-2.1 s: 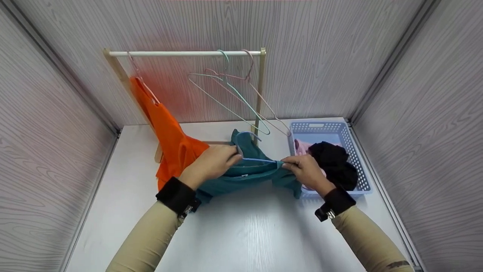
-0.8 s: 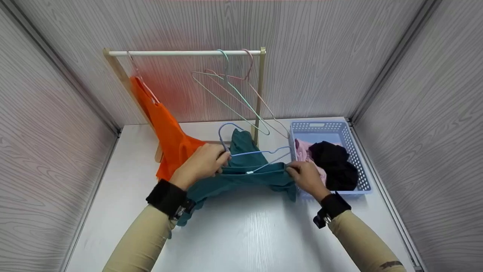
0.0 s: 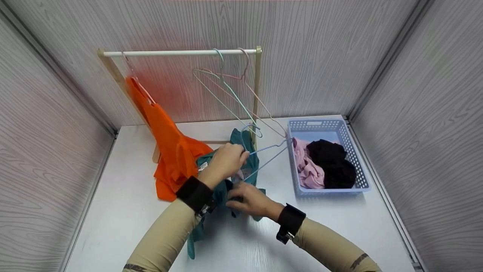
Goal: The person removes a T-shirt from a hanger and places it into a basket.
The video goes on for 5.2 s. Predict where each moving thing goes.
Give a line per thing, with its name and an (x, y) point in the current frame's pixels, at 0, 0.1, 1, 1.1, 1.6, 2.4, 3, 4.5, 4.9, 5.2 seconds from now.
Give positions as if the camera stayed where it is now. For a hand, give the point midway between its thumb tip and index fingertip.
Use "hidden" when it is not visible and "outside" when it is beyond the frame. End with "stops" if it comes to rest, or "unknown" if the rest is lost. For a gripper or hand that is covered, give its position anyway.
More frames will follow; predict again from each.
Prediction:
teal T-shirt: (222, 193) (220, 196) (236, 199) (236, 199) (229, 205) (229, 200) (229, 200) (223, 202) (235, 209) (253, 205)
blue wire hanger: (251, 159) (251, 159) (253, 160) (253, 161) (232, 170) (209, 146) (209, 103) stops
left hand: (243, 153) (244, 152) (246, 152) (247, 152) (228, 160) (207, 130) (206, 79) (212, 162) (216, 176) (216, 179)
right hand: (224, 200) (223, 207) (223, 222) (223, 225) (247, 209) (260, 199) (261, 197) (230, 210) (246, 203) (263, 190)

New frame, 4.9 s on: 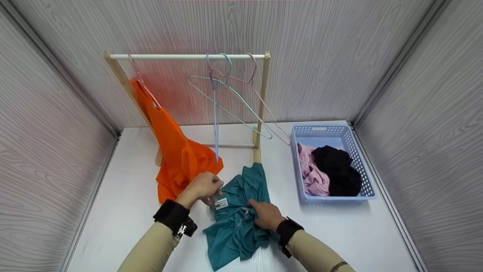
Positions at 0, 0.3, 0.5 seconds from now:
teal T-shirt: (239, 215) (257, 212) (277, 203)
right hand: (250, 209) (267, 197) (279, 185)

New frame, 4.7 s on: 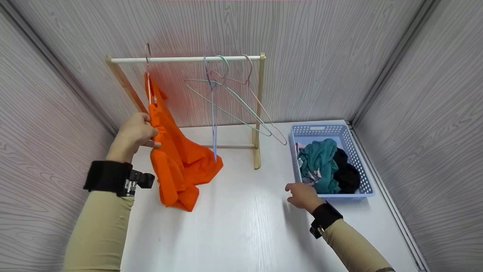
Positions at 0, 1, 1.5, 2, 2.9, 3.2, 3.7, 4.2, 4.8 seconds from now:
orange T-shirt: (174, 151) (165, 165) (182, 180) (219, 192) (223, 199) (229, 197) (230, 195) (229, 194) (229, 202)
pink wire hanger: (149, 88) (163, 121) (193, 160) (224, 167) (229, 176) (222, 178) (215, 175) (214, 171) (242, 175)
left hand: (154, 125) (127, 146) (150, 166) (180, 172) (220, 178) (212, 179) (203, 177) (202, 176) (233, 174)
right hand: (284, 191) (283, 194) (273, 182) (258, 178) (262, 179) (272, 179) (284, 177) (285, 175) (256, 184)

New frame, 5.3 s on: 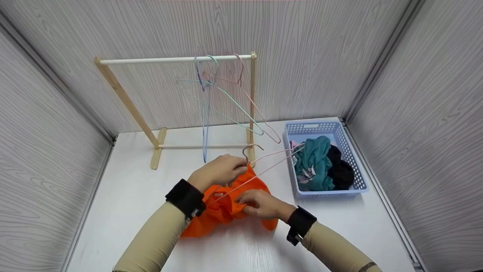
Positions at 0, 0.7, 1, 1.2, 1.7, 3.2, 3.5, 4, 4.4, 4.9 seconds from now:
orange T-shirt: (225, 204) (237, 197) (237, 204) (237, 204) (232, 203) (225, 210) stops
pink wire hanger: (249, 169) (250, 166) (253, 166) (254, 167) (247, 172) (185, 188) (166, 172) (151, 121) (160, 98) (174, 98)
left hand: (243, 169) (247, 163) (249, 166) (249, 167) (240, 171) (174, 184) (160, 169) (151, 113) (159, 85) (169, 85)
right hand: (238, 203) (223, 211) (217, 230) (218, 231) (236, 217) (268, 198) (266, 199) (267, 200) (268, 201) (267, 204)

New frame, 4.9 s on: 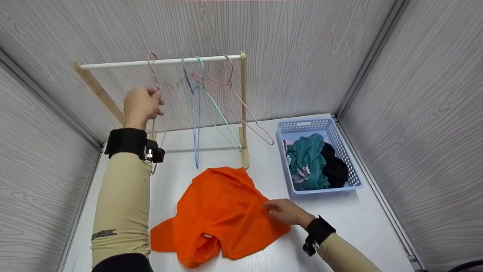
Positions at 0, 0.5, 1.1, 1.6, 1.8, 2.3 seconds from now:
orange T-shirt: (220, 215) (220, 215) (218, 215) (228, 224) (238, 225) (262, 200)
pink wire hanger: (162, 102) (165, 115) stops
left hand: (156, 89) (148, 121) (178, 196) (186, 196) (191, 195) (195, 193)
right hand: (263, 206) (255, 208) (222, 209) (235, 215) (241, 208) (269, 179)

